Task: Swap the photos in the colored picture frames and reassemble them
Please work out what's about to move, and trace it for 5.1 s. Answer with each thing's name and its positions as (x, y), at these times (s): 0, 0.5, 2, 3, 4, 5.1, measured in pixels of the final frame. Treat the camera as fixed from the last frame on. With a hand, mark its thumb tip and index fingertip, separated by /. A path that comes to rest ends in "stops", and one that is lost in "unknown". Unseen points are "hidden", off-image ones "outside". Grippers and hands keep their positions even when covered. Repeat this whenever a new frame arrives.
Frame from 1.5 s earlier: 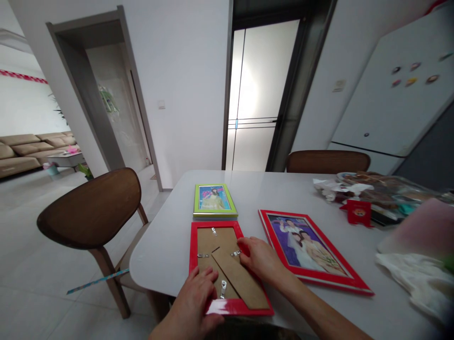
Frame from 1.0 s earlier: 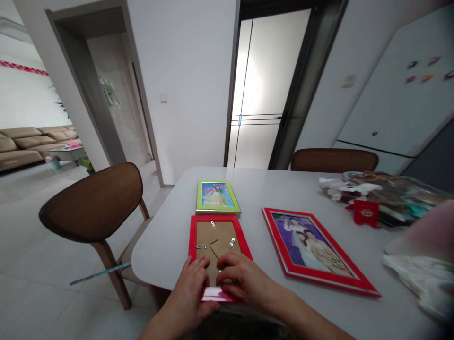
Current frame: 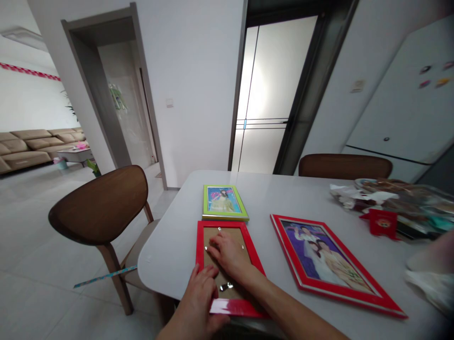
red picture frame: (228, 264) (237, 268) (254, 276) (250, 273) stops
brown backing board of red frame: (228, 262) (235, 266) (180, 265) (180, 265) (180, 265) (184, 263)
photo of couple with red dress: hidden hidden (251, 269) (213, 267) (255, 268) (249, 270)
left hand: (224, 324)/(221, 304) (235, 336)/(230, 310) (266, 312)/(255, 264) (198, 301)/(203, 274) (228, 284)/(220, 255) (160, 291)/(168, 267)
right hand: (213, 243)/(213, 245) (229, 245)/(227, 236) (271, 259)/(270, 233) (263, 260)/(258, 242) (268, 252)/(258, 236) (189, 300)/(193, 270)

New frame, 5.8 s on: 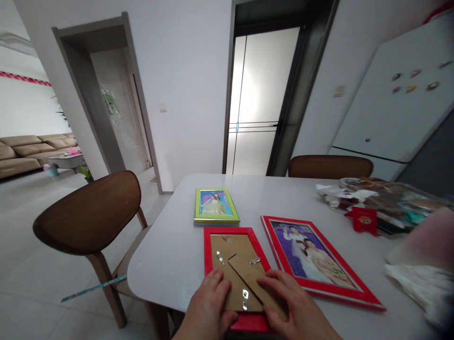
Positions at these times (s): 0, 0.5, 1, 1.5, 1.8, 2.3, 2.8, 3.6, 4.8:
red picture frame: (239, 273) (238, 270) (237, 271) (236, 270) (235, 270) (236, 272) (236, 272) (278, 247) (314, 253)
photo of couple with red dress: hidden hidden hidden hidden hidden hidden hidden (284, 246) (314, 251)
green picture frame: (215, 205) (215, 205) (215, 205) (215, 205) (215, 205) (215, 205) (215, 205) (215, 205) (217, 218)
photo of woman on blue background: (215, 203) (215, 203) (215, 203) (215, 203) (215, 203) (215, 203) (215, 203) (215, 203) (217, 216)
left hand: (231, 317)/(231, 286) (238, 328)/(235, 296) (238, 329)/(232, 301) (233, 329)/(228, 309) (230, 330)/(229, 310) (229, 332)/(228, 311) (231, 337)/(228, 306) (286, 282)/(254, 244) (221, 238)/(223, 234)
right hand: (270, 306)/(258, 282) (262, 279)/(252, 265) (257, 271)/(251, 260) (248, 321)/(233, 303) (236, 286)/(224, 270) (222, 269)/(209, 265) (225, 232)/(226, 236) unknown

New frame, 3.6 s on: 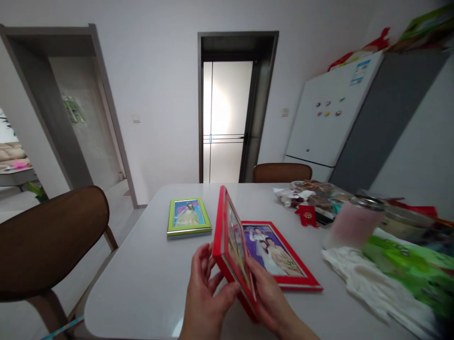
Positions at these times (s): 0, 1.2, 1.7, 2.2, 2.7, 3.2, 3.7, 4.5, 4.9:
red picture frame: (233, 251) (271, 252) stops
photo of couple with red dress: (238, 249) (271, 250) stops
green picture frame: (188, 215) (188, 229) (191, 246) (205, 287) (201, 289) (200, 286) (198, 288) stops
brown backing board of green frame: hidden hidden hidden (190, 287) (181, 283) (189, 282) (179, 283) (186, 285) (184, 292)
photo of woman on blue background: (188, 213) (189, 228) (189, 246) hidden hidden hidden hidden hidden hidden
left hand: (238, 283)/(216, 251) (192, 250)/(195, 245) (191, 257)/(183, 238) (181, 287)/(175, 260) (173, 303)/(172, 273) (171, 303)/(171, 271) stops

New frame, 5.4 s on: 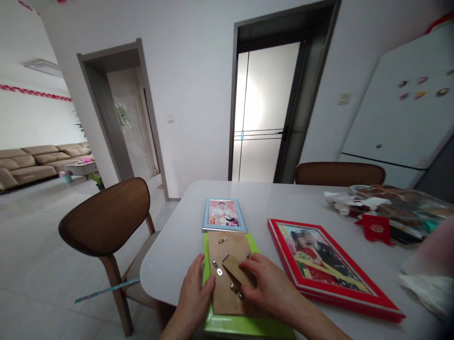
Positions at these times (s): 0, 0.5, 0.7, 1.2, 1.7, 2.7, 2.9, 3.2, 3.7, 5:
green picture frame: (238, 281) (236, 280) (237, 280) (252, 279) (238, 279) stops
brown backing board of green frame: (234, 272) (176, 271) (178, 271) (175, 267) (175, 267) (175, 267) (175, 267) (175, 267) (175, 267) (180, 262)
photo of woman on blue background: hidden (236, 276) (236, 276) (231, 273) (191, 263) (193, 268) (207, 256) (239, 250) (243, 273) (236, 272)
left hand: (211, 277)/(204, 255) (169, 270)/(169, 259) (166, 268)/(161, 251) (264, 319)/(256, 272) (178, 271)/(171, 249) (183, 264)/(185, 259) (199, 265)/(201, 251) (252, 307)/(251, 266) (225, 308)/(220, 275) (162, 300)/(168, 277)
right hand: (244, 282)/(238, 273) (257, 271)/(254, 255) (263, 272)/(258, 250) (257, 258)/(258, 237) (262, 268)/(258, 248) (215, 286)/(210, 270) (217, 264)/(215, 246) (247, 248)/(241, 234) (254, 263)/(243, 246) (182, 309)/(183, 283)

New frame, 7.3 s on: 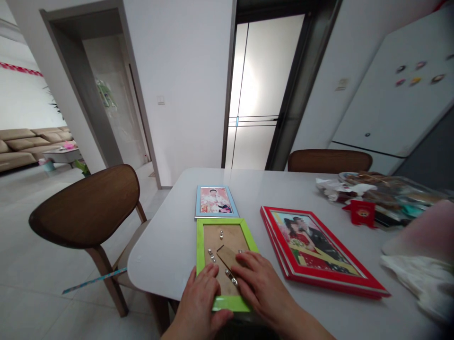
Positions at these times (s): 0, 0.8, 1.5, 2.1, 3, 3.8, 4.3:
green picture frame: (228, 262) (229, 262) (230, 263) (229, 263) (228, 262) (251, 237) (320, 238)
left hand: (227, 316)/(222, 298) (228, 317)/(222, 299) (227, 316)/(224, 300) (223, 319)/(222, 295) (220, 320)/(221, 294) (264, 289)/(244, 267) (304, 267)/(295, 243)
right hand: (241, 278)/(231, 269) (225, 267)/(213, 258) (214, 265)/(209, 266) (226, 230)/(222, 229) (218, 223)/(220, 226) (256, 254)/(240, 252) (340, 234)/(329, 226)

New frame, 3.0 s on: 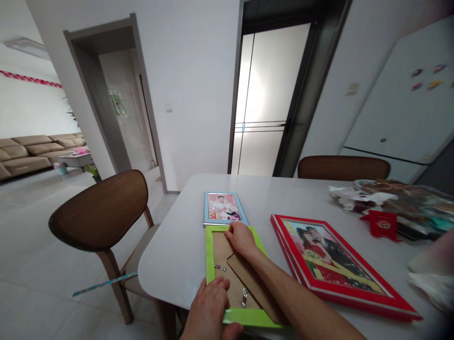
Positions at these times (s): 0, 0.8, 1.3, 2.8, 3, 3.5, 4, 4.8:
green picture frame: (239, 272) (263, 247) (337, 250) (318, 242) stops
photo of woman on blue background: hidden hidden (336, 246) (318, 238) stops
light blue picture frame: (225, 209) hidden hidden (234, 260) (239, 278) (227, 251) (232, 268) (236, 270)
left hand: (233, 334)/(233, 306) (281, 302)/(259, 278) (321, 281)/(311, 255) (246, 333)/(241, 287) (248, 329)/(249, 307) (227, 283)/(205, 255) (214, 310)/(201, 279) (224, 325)/(222, 306)
right hand: (227, 230)/(229, 233) (270, 265)/(252, 262) (360, 246)/(347, 238) (259, 269)/(256, 251) (266, 266)/(263, 249) (238, 284)/(235, 252) (251, 295)/(236, 272) (249, 271)/(237, 259)

